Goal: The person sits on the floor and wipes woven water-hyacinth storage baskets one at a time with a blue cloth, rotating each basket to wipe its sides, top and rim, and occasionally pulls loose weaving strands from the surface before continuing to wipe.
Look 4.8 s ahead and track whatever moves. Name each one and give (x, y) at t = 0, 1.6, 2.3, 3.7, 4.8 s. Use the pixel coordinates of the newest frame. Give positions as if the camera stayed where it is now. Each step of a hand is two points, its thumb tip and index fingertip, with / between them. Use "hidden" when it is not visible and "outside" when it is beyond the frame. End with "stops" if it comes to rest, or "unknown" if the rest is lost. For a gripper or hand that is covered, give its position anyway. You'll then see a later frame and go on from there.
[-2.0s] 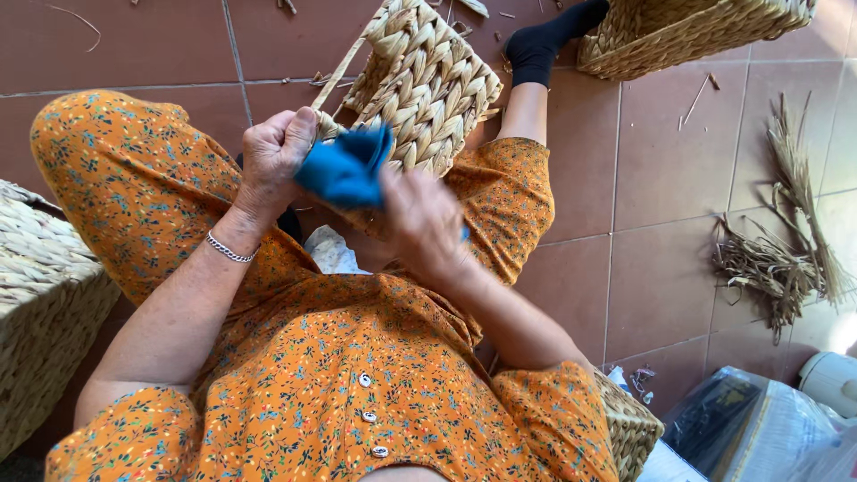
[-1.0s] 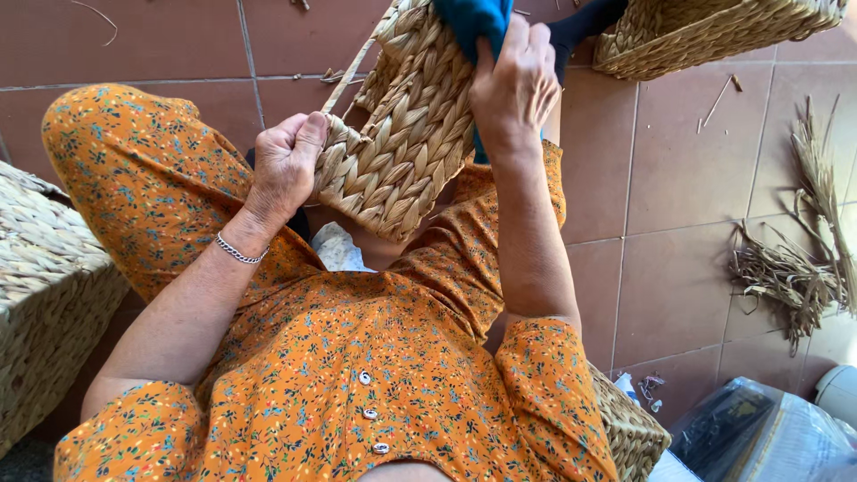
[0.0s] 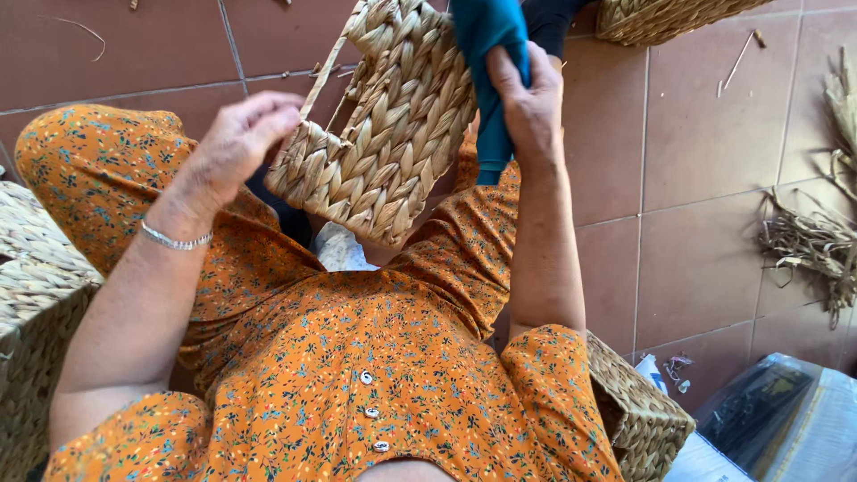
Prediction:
blue cloth: (489, 60) outside (520, 47) outside outside
woven water-hyacinth basket: (382, 127) (388, 90) (388, 87) (390, 86) (385, 98)
left hand: (289, 111)/(309, 112) (312, 105)/(310, 132) (311, 106)/(313, 131) (300, 101)/(308, 134) (298, 101)/(304, 139)
right hand: (492, 54)/(490, 53) outside outside outside (451, 50)/outside

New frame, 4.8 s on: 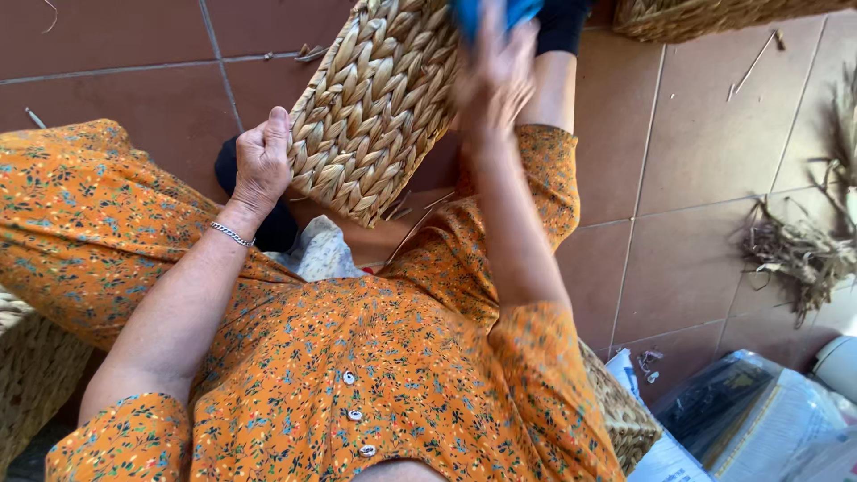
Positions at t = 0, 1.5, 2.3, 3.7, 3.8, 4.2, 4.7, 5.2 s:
blue cloth: (485, 13) (437, 107) (480, 51) (443, 117) (440, 122) (323, 178) (418, 96) (478, 32)
woven water-hyacinth basket: (378, 107) (365, 109) (368, 119) (375, 115) (365, 118) (398, 90) (377, 110) (377, 113)
left hand: (280, 108)/(285, 148) (261, 102)/(285, 142) (280, 117)/(282, 159) (275, 112)/(282, 153) (264, 108)/(284, 150) (269, 109)/(284, 151) (269, 109)/(276, 156) (284, 110)/(287, 154)
right hand: (455, 69)/(455, 14) (443, 6)/outside (448, 80)/(476, 39) unknown

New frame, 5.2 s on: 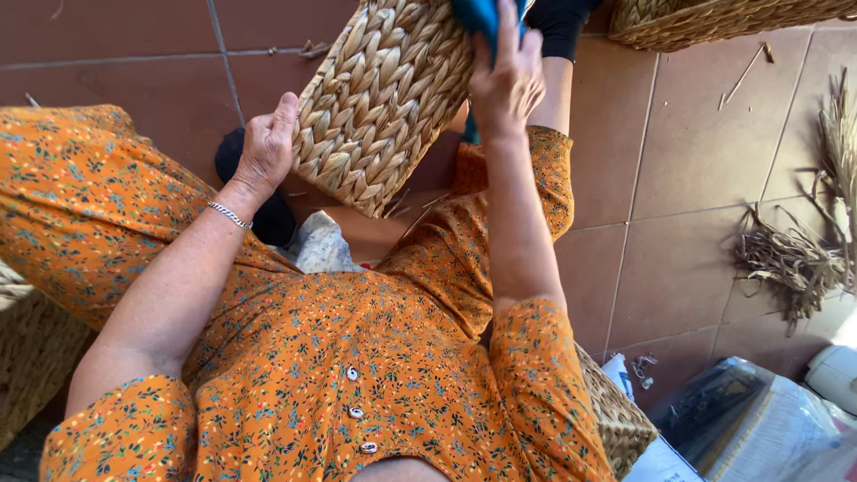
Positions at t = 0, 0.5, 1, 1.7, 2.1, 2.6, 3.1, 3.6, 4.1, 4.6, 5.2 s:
blue cloth: (482, 19) (543, 6) (584, 96) (551, 25) (397, 207) outside (445, 66) (368, 250) (478, 33) (433, 133) (364, 254)
woven water-hyacinth basket: (382, 100) (407, 66) (470, 53) (449, 122) (441, 82) (392, 93) (392, 95) (423, 119) (395, 142) (415, 140) (426, 126)
left hand: (292, 93)/(293, 138) (377, 9)/(373, 26) (372, 75)/(384, 77) (371, 147)/(368, 170) (354, 124)/(366, 127) (350, 79)/(361, 101) (351, 101)/(363, 126) (324, 156)/(339, 182) (313, 163)/(325, 189) (337, 176)/(335, 194) (313, 168)/(333, 186)
right hand: (477, 27)/outside outside (574, 132)/(590, 99) (541, 54)/(586, 18) (396, 247)/(393, 202) outside (442, 102)/(463, 64) (378, 282)/(378, 243) (451, 92)/(492, 59) (432, 174)/(454, 138) (365, 290)/(375, 255)

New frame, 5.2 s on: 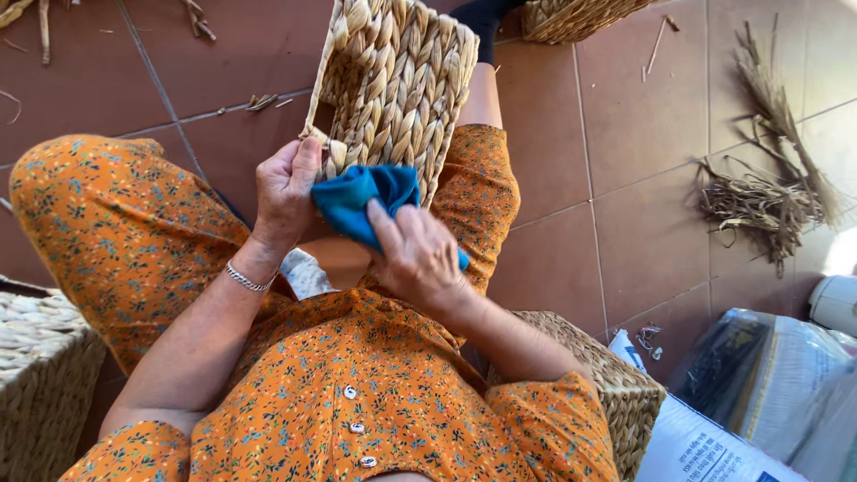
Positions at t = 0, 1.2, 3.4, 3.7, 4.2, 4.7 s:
blue cloth: (364, 201) outside outside outside (384, 25) outside
woven water-hyacinth basket: (395, 96) (347, 69) outside outside hidden hidden
woven water-hyacinth basket: (576, 16) (576, 16) (576, 16) (576, 16) (576, 16) outside
left hand: (309, 141)/(328, 158) (341, 63)/(351, 92) unknown
right hand: (371, 236)/(373, 196) outside unknown

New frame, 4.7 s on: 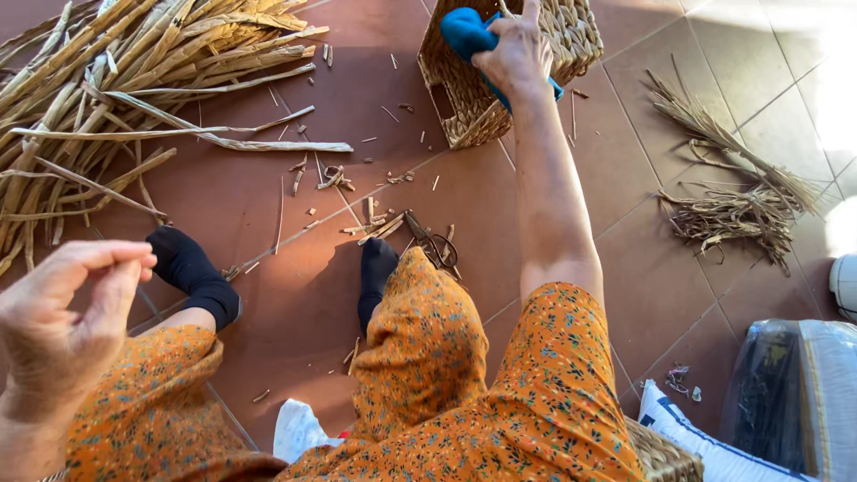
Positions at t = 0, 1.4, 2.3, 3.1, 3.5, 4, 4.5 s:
blue cloth: (475, 40) (485, 38) (259, 310) (258, 400) (241, 319) (269, 272) (289, 434)
woven water-hyacinth basket: (509, 60) (456, 64) (313, 301) (276, 307) (276, 361) (287, 347) (287, 323)
left hand: (127, 256)/(134, 252) (114, 297)/(118, 288) (254, 352)/(256, 333) (215, 385)/(229, 369) (195, 409)/(213, 397) (212, 401)/(234, 393) (209, 401)/(227, 383)
right hand: (470, 55)/(483, 26) (470, 14)/(473, 14) (258, 284)/(255, 291) (304, 398)/(259, 396) (252, 363)/(234, 326) (278, 291)/(257, 263) (319, 445)/(276, 436)

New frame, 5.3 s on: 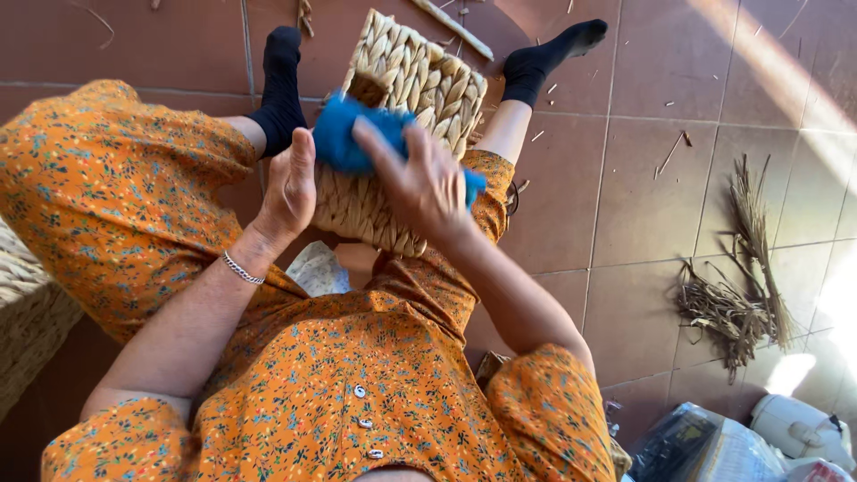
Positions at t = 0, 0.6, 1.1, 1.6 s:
blue cloth: (364, 137) (362, 223) (404, 121) (437, 54)
woven water-hyacinth basket: (402, 127) (384, 139) (353, 157) (359, 163)
left hand: (302, 135)/(341, 144) (304, 144)/(322, 142) (282, 144)/(299, 143) (289, 156)/(304, 146)
right hand: (388, 161)/(364, 125) (361, 259)/(352, 221) (400, 161)/(405, 114) (429, 110)/(437, 58)

